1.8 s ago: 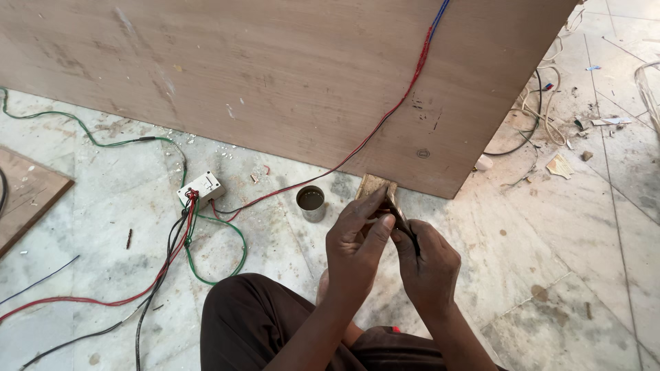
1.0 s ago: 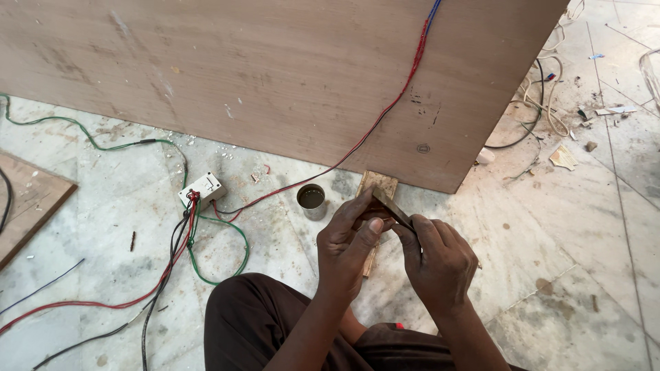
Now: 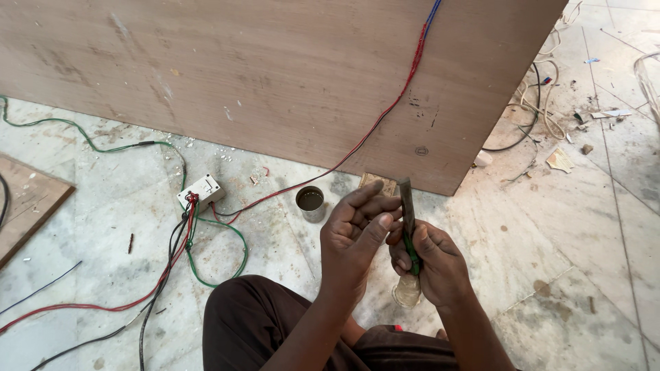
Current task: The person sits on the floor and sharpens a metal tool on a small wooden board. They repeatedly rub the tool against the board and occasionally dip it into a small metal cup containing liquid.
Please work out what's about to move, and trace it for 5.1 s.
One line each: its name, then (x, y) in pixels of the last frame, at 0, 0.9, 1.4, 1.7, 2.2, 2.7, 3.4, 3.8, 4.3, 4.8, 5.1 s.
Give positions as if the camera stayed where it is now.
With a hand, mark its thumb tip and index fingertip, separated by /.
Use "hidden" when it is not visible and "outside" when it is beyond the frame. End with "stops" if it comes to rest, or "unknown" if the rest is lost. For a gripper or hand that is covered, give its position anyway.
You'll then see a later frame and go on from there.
left hand: (384, 217)/(378, 185) (385, 219)/(388, 201) (384, 218)/(383, 201) (383, 218)/(382, 201) (377, 221)/(361, 201) (381, 229)/(357, 191) (342, 227)/(347, 223) (340, 230)/(347, 226) (342, 232)/(349, 227) (344, 237)/(349, 231) (343, 238)/(345, 236)
right hand: (428, 226)/(393, 234) (419, 233)/(386, 248) (417, 234)/(385, 248) (417, 234)/(384, 247) (416, 230)/(385, 240) (410, 231)/(394, 238) (413, 219)/(397, 227) (405, 218)/(391, 228) stops

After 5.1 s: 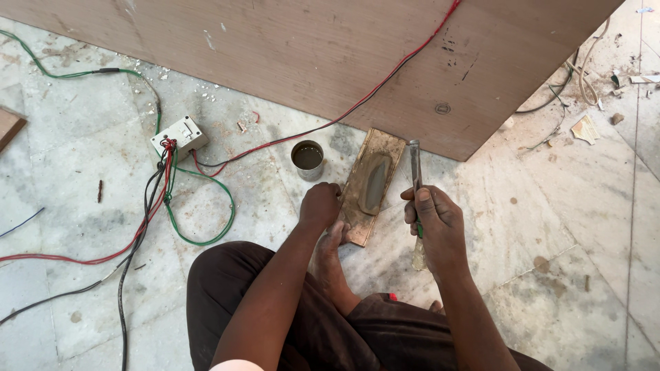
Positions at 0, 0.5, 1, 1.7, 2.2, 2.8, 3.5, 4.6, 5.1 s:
metal chisel with green-banded pale handle: (418, 206) (417, 207) (397, 202) (394, 189) (400, 195) (403, 198) (397, 211) (397, 210) (355, 191)
left hand: (335, 198)/(338, 195) (335, 201)/(335, 201) (380, 162)/(388, 154) (379, 183)/(378, 148) (374, 182)/(376, 151) (370, 177)/(381, 156) (363, 176)/(374, 149) (439, 194)/(434, 196) (312, 132)/(305, 113)
right hand: (423, 189)/(404, 199) (424, 190)/(403, 201) (413, 193)/(388, 204) (396, 195)/(393, 196) (394, 195)/(400, 196) (393, 195)/(403, 193) (407, 201)/(386, 201) (402, 192)/(389, 203) (353, 190)/(357, 190)

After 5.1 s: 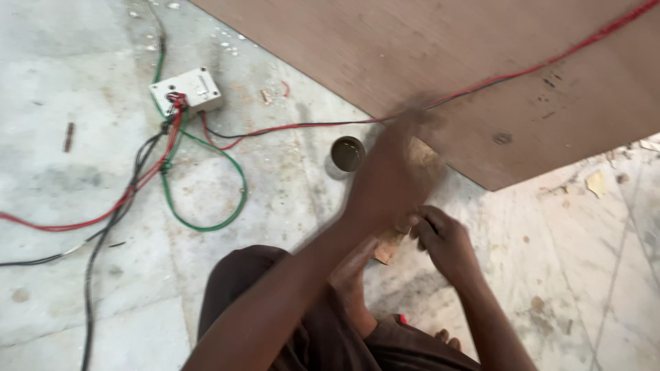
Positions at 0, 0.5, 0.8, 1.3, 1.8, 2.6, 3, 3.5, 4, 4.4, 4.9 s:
metal chisel with green-banded pale handle: (415, 220) (401, 165) (387, 159) (462, 226) (462, 251) (456, 249) (456, 249) (462, 253) (463, 249) (467, 252) (461, 250)
small metal cup: (345, 157) (352, 160) (350, 164) (344, 163) (344, 163) (344, 163) (344, 163) (338, 162) (372, 172) (390, 183) (388, 186)
left hand: (404, 152)/(398, 124) (348, 121)/(344, 111) (348, 119)/(344, 109) (389, 166)/(390, 164) (397, 220)/(400, 215) (388, 227)/(402, 210) (393, 200)/(401, 190) (362, 186)/(353, 141) (398, 195)/(401, 157) (412, 204)/(428, 164) (410, 206)/(431, 168)
right hand: (415, 219)/(414, 216) (377, 167)/(374, 161) (362, 164)/(358, 162) (442, 222)/(444, 208) (454, 249)/(452, 234) (445, 248)/(448, 231) (444, 248)/(451, 232) (448, 245)/(456, 231) (453, 243)/(458, 229) (453, 243)/(458, 230) (449, 244)/(453, 230)

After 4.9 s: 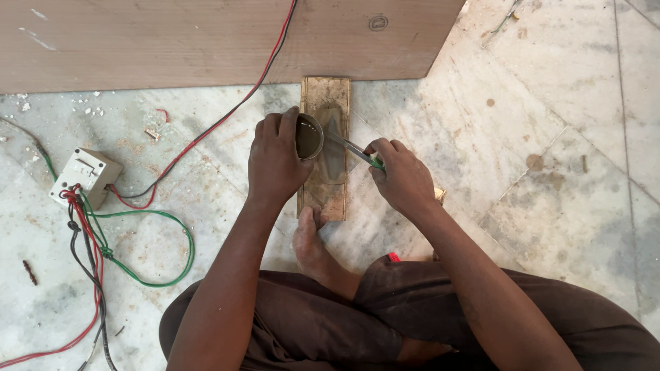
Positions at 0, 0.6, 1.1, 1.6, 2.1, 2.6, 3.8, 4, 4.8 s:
metal chisel with green-banded pale handle: (388, 169) (386, 170) (384, 170) (385, 170) (385, 170) (386, 171) (378, 167) (373, 163) (373, 152)
small metal cup: (303, 137) (305, 139) (305, 139) (307, 139) (307, 138) (309, 138) (207, 142) (197, 154) (197, 154)
left hand: (308, 158)/(295, 109) (309, 161)/(299, 109) (308, 163)/(300, 109) (310, 158)/(302, 109) (312, 157)/(301, 110) (310, 160)/(304, 109) (230, 161)/(176, 131) (265, 155)/(254, 143) (354, 198)/(323, 154)
right hand: (371, 171)/(370, 153) (372, 172)/(371, 155) (371, 172)/(370, 156) (373, 173)/(370, 157) (374, 172)/(372, 158) (376, 174)/(372, 159) (356, 171)/(354, 158) (360, 169)/(339, 158) (349, 156)/(349, 153)

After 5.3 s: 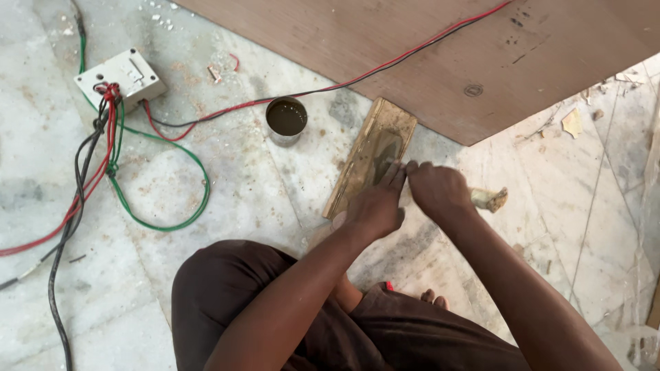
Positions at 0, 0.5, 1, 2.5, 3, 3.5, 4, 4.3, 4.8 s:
metal chisel with green-banded pale handle: (445, 184) (443, 206) (448, 195) (447, 189) (454, 208) (452, 190) (452, 183) (449, 177) (449, 174)
left hand: (400, 214)/(400, 169) (398, 233)/(397, 187) (396, 219)/(401, 174) (408, 223)/(399, 174) (466, 250)/(460, 206) (385, 193)/(386, 183) (383, 196)/(399, 172) (389, 191)/(400, 166) (374, 181)/(385, 169)
right hand: (420, 180)/(421, 174) (416, 202)/(416, 193) (421, 190)/(421, 185) (420, 184)/(419, 184) (444, 181)/(436, 198) (426, 184)/(412, 178) (427, 181)/(406, 166) (423, 175)/(410, 155) (425, 172)/(411, 151)

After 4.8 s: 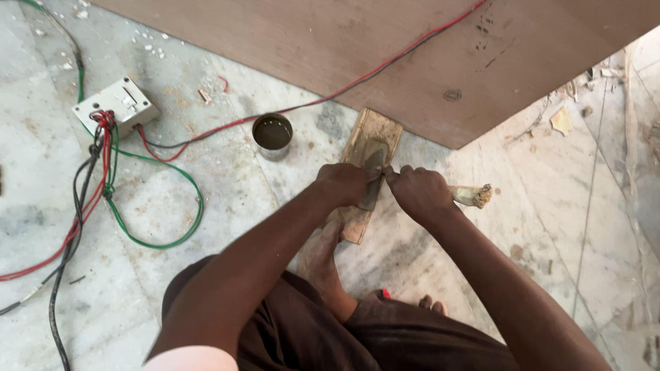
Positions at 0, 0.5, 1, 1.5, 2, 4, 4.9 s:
metal chisel with green-banded pale handle: (428, 185) (421, 205) (421, 204) (418, 189) (420, 196) hidden (452, 179)
left hand: (356, 197)/(366, 183) (366, 230)/(368, 193) (363, 234)/(369, 187) (368, 213)/(371, 168) (369, 226)/(368, 186) (370, 215)/(368, 159) (400, 209)/(400, 167)
right hand: (404, 184)/(389, 165) (397, 205)/(384, 185) (397, 206)/(385, 187) (394, 189)/(384, 170) (399, 198)/(385, 178) unknown

